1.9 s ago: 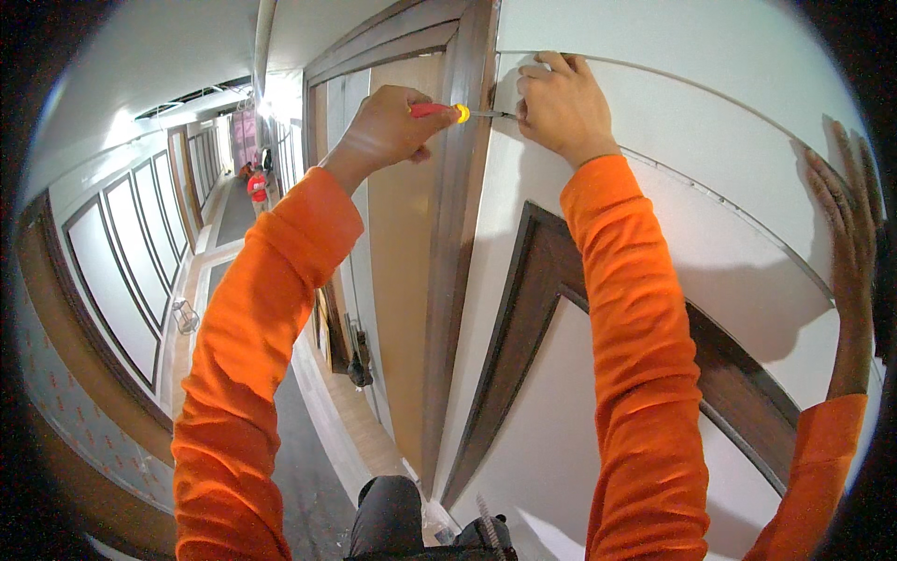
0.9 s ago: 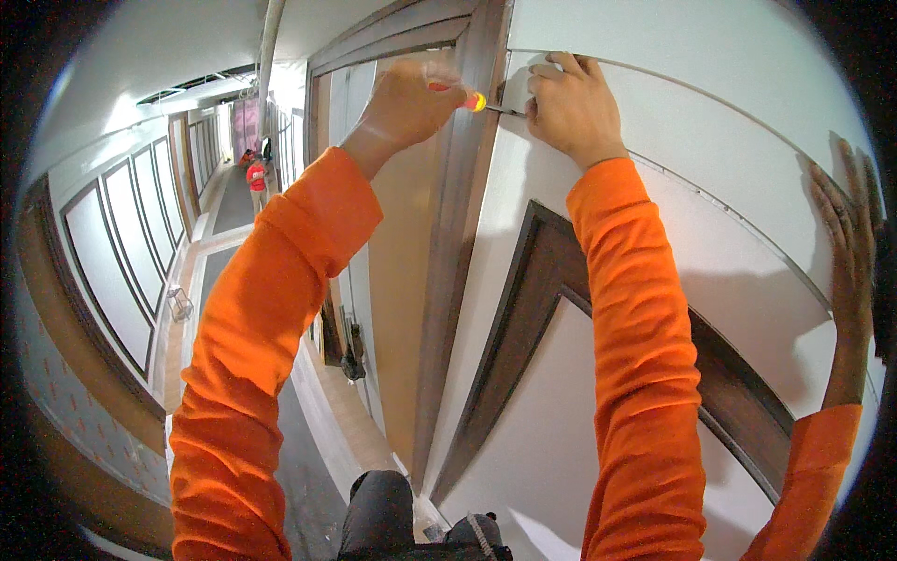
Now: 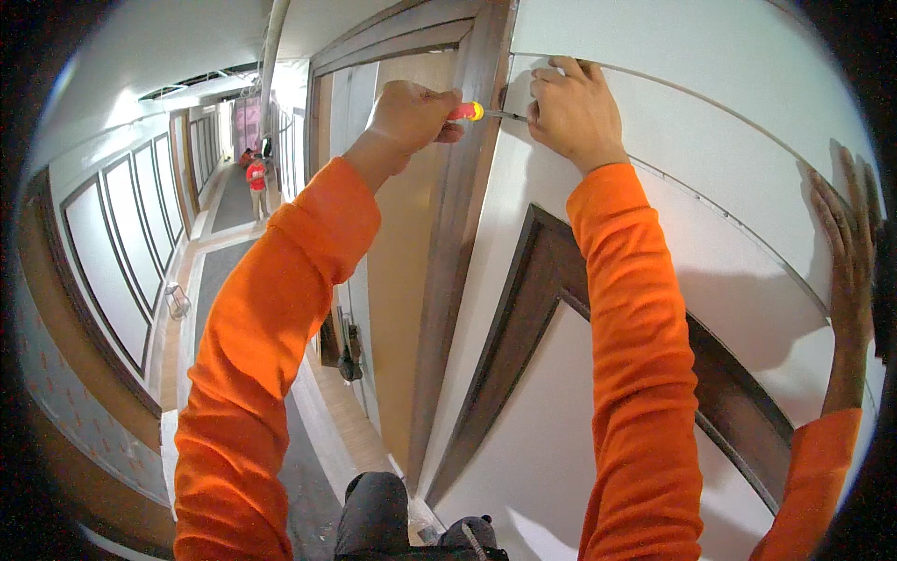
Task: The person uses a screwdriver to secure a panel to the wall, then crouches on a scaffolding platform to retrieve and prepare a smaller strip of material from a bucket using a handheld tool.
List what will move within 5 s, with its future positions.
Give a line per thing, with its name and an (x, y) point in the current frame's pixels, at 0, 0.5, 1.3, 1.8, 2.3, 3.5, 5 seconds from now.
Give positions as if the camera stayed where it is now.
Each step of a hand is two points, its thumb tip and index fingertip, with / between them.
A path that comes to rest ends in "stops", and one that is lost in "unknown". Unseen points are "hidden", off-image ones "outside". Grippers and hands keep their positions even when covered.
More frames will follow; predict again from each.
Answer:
red and yellow screwdriver: (469, 111) (504, 87) (373, 433) (373, 448) (395, 463) (415, 442) (571, 174)
small dark screw: hidden hidden hidden hidden (471, 425) (502, 395) (624, 173)
left hand: (464, 89)/(459, 109) (525, 100)/(513, 75) (347, 433)/(364, 438) (346, 452)/(368, 442) (370, 466)/(387, 455) (389, 449)/(406, 438) (573, 186)/(553, 155)
right hand: (544, 104)/(546, 98) (553, 106)/(554, 100) (529, 430)/(526, 426) (480, 430)/(477, 425) (488, 425)/(484, 421) (513, 404)/(508, 404) (642, 176)/(615, 171)

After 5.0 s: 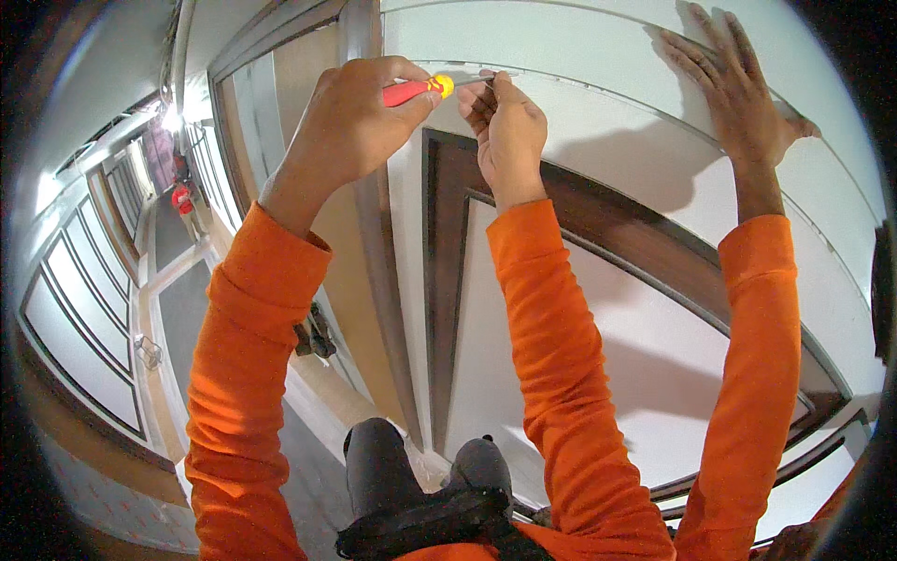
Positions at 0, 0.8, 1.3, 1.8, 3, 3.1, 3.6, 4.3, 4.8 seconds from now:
red and yellow screwdriver: (432, 88) (430, 74) (439, 72) (442, 57) (435, 69) (442, 79) (439, 64) (446, 67) (434, 65)
left hand: (433, 95)/(416, 79) (441, 79)/(423, 64) (444, 80)/(429, 64) (447, 62)/(429, 45) (443, 83)/(405, 91) (454, 78)/(425, 100) (452, 83)/(415, 63) (453, 82)/(423, 66) (438, 84)/(402, 74)
right hand: (507, 77)/(482, 80) (495, 67)/(478, 70) (498, 65)/(481, 68) (497, 62)/(479, 60) (498, 65)/(482, 57) stops

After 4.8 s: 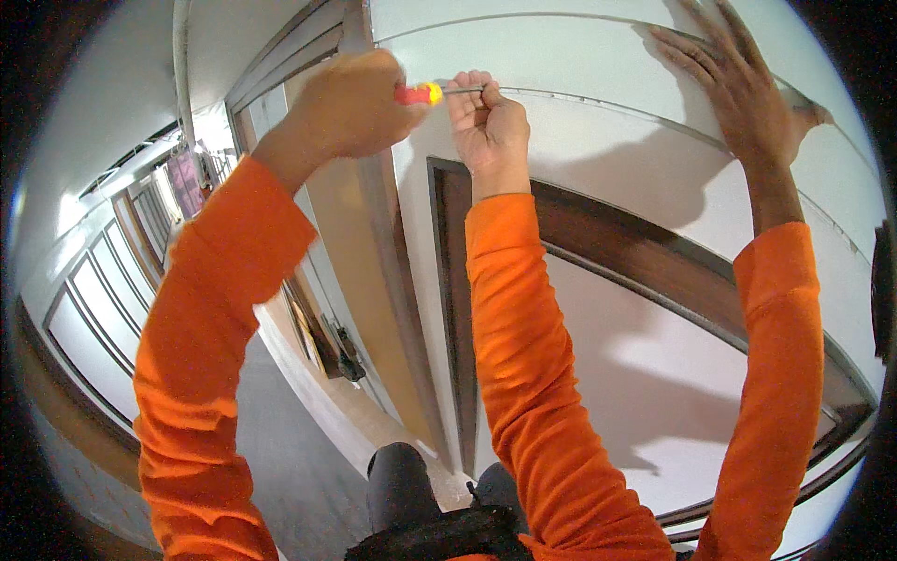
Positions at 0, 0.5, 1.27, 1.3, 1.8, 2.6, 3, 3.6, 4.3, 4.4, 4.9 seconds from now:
red and yellow screwdriver: (426, 94) (427, 84) (435, 97) (435, 96) (432, 99) (430, 107) (445, 86) (441, 99) (460, 81) (459, 79) (431, 68)
left hand: (431, 113)/(396, 106) (430, 93)/(402, 82) (435, 101)/(404, 102) (434, 100)/(403, 104) (435, 103)/(401, 113) (431, 106)/(402, 140) (444, 89)/(443, 62) (443, 93)/(406, 110) (445, 87)/(435, 50) (444, 89)/(430, 51) (423, 100)/(425, 90)
right hand: (499, 85)/(482, 75) (500, 86)/(486, 74) (505, 85)/(487, 70) (505, 85)/(487, 69) (506, 86)/(487, 69) (504, 85)/(486, 70) (500, 79)/(483, 69) (502, 86)/(489, 75) (494, 100)/(513, 81) (472, 103)/(500, 56) (435, 87)/(419, 48)

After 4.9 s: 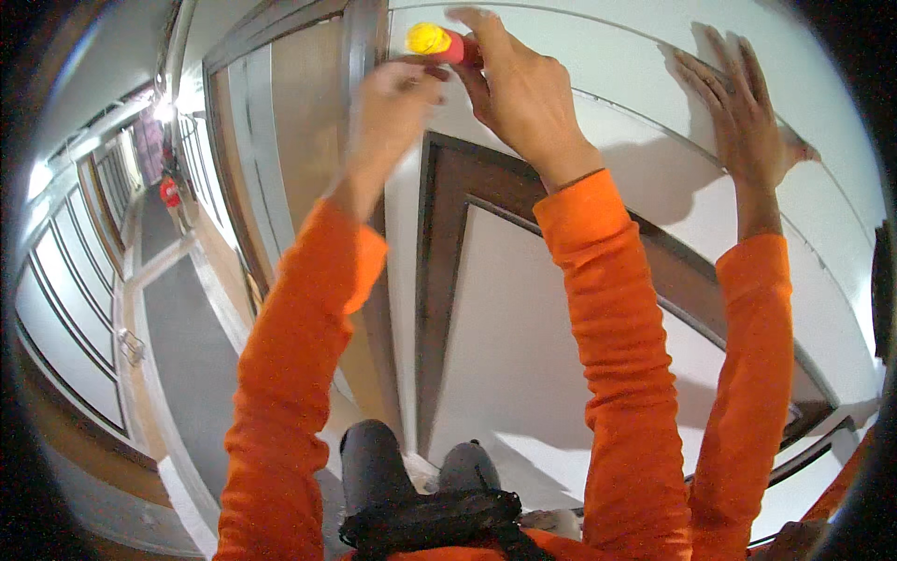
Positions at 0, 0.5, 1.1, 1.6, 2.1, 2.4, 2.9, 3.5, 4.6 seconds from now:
red and yellow screwdriver: (446, 46) (406, 31) (405, 54) (404, 74) (396, 75) (391, 75) (403, 86) (391, 95) (391, 92)
left hand: (425, 76)/(426, 66) (508, 70)/(490, 66) (506, 81)/(499, 85) (508, 81)/(499, 88) (507, 82)/(495, 74) (487, 80)/(489, 72) (503, 73)/(493, 67) (511, 80)/(496, 69) (520, 95)/(498, 76)
right hand: (444, 65)/(439, 24) (444, 64)/(392, 36) (425, 88)/(368, 68) (419, 95)/(376, 70) (412, 87)/(356, 75) (421, 109)/(362, 103) (433, 109)/(381, 100) (425, 120)/(365, 115) (405, 113)/(362, 106)

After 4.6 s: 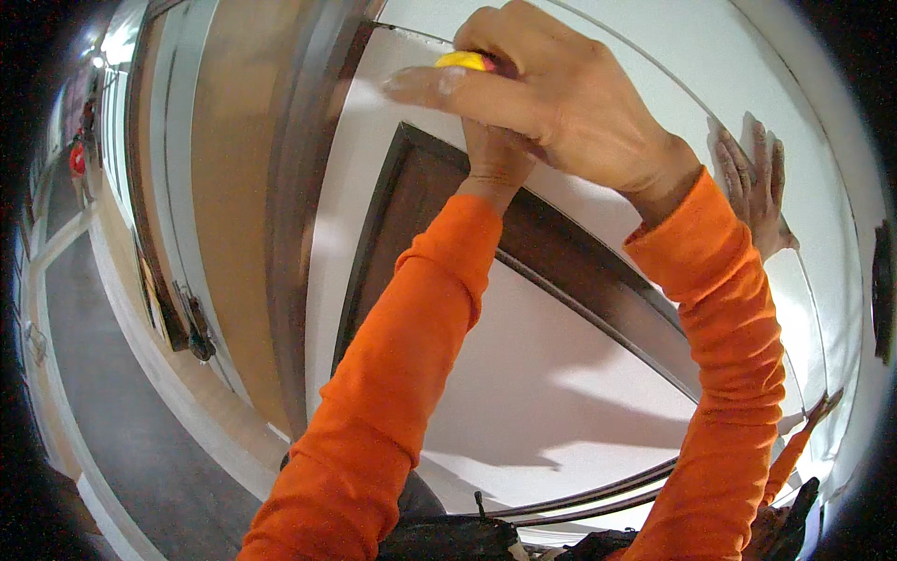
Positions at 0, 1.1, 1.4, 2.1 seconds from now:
red and yellow screwdriver: (469, 63) (711, 181) (714, 253) (746, 290)
left hand: (559, 116)/(541, 86) (555, 86)/(539, 62) (571, 108)/(554, 71) (544, 97)/(519, 81)
right hand: (472, 100)/(414, 65) (708, 145)/(732, 131) (702, 228)/(726, 222) (732, 264)/(765, 275)

